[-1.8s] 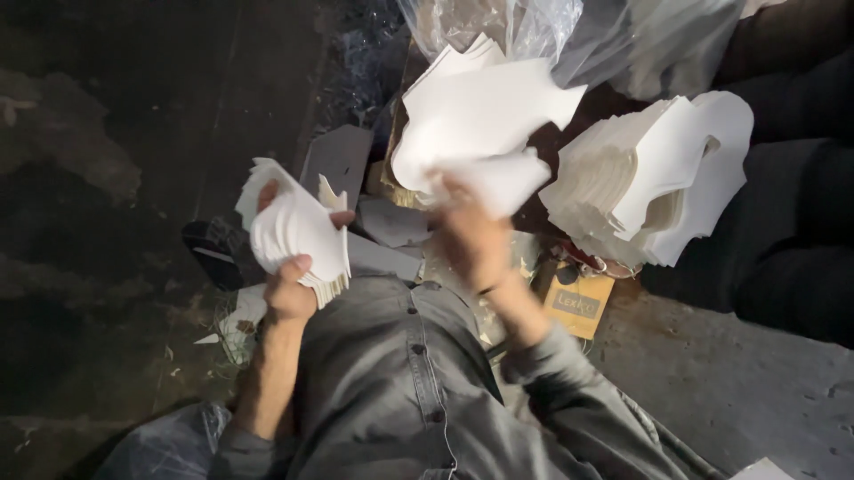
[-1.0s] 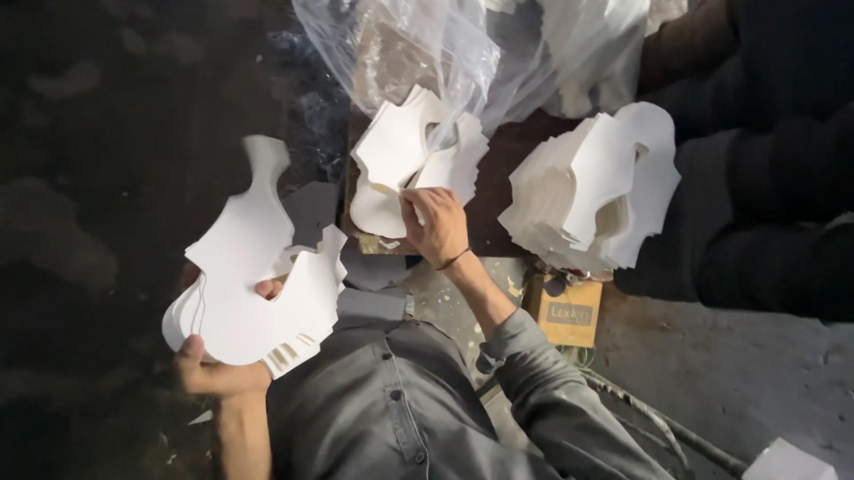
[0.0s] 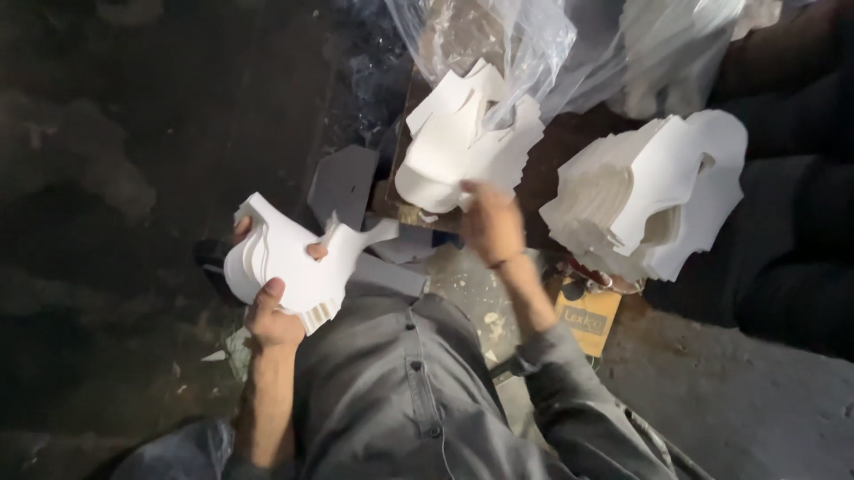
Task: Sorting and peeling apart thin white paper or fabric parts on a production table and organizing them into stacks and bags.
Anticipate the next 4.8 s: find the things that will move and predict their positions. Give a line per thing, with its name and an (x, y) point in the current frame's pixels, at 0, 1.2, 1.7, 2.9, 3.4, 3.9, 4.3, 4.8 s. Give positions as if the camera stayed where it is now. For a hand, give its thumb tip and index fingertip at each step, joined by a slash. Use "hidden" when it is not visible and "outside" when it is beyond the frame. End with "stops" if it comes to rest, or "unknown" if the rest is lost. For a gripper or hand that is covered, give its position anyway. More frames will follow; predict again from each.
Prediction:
fanned stack of white cut-out pieces: (291, 267) (310, 263) (304, 265) (300, 266) (300, 265) (295, 258) (316, 259) (294, 257)
white cut-out piece: hidden hidden hidden hidden (458, 153) (476, 166) (360, 216) hidden
left hand: (275, 286)/(254, 221) (275, 281)/(272, 210) (273, 290)/(265, 223) (297, 292)/(273, 220) (284, 286)/(270, 229) (281, 287)/(253, 218) (313, 284)/(301, 218) (264, 294)/(257, 226)
right hand: (474, 216)/(465, 189) (507, 173)/(516, 161) (401, 220)/(403, 187) (445, 208)/(472, 176) (438, 223)/(428, 199) (520, 195)/(511, 179) (382, 288)/(362, 248) (524, 167)/(527, 157)

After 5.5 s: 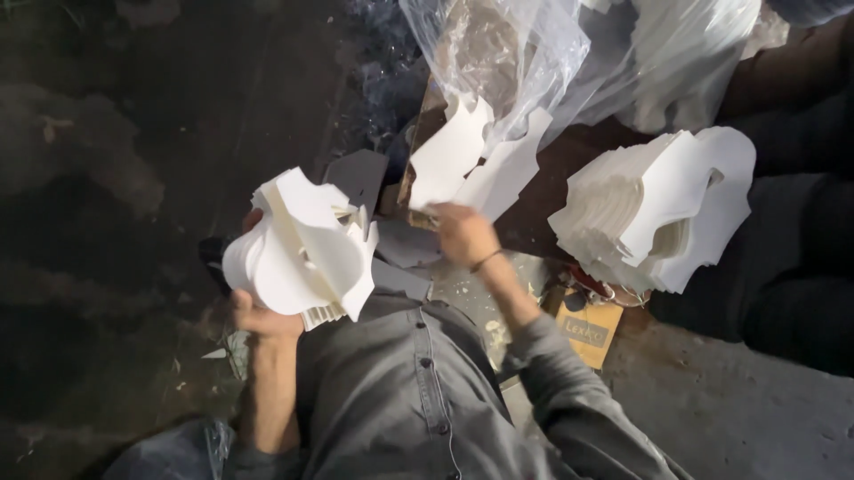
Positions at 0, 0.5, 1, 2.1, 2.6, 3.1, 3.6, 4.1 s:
fanned stack of white cut-out pieces: (299, 251) (348, 227) (341, 255) (337, 248) (326, 246) (330, 233) (341, 235) (352, 240)
white cut-out piece: (470, 167) (407, 224) hidden hidden hidden hidden hidden hidden
white cut-out piece: hidden hidden hidden (461, 183) (462, 197) (380, 204) hidden hidden
left hand: (234, 288)/(256, 218) (342, 282)/(325, 205) (293, 289)/(314, 227) (305, 275)/(305, 214) (282, 266)/(283, 208) (341, 284)/(301, 205) (349, 281)/(311, 209) (337, 282)/(352, 236)
right hand: (444, 223)/(431, 207) (378, 289)/(366, 264) (449, 219)/(457, 186) (425, 226)/(424, 202) (514, 214)/(530, 176) (373, 267)/(414, 235) (382, 289)/(366, 268) (377, 308)/(377, 284)

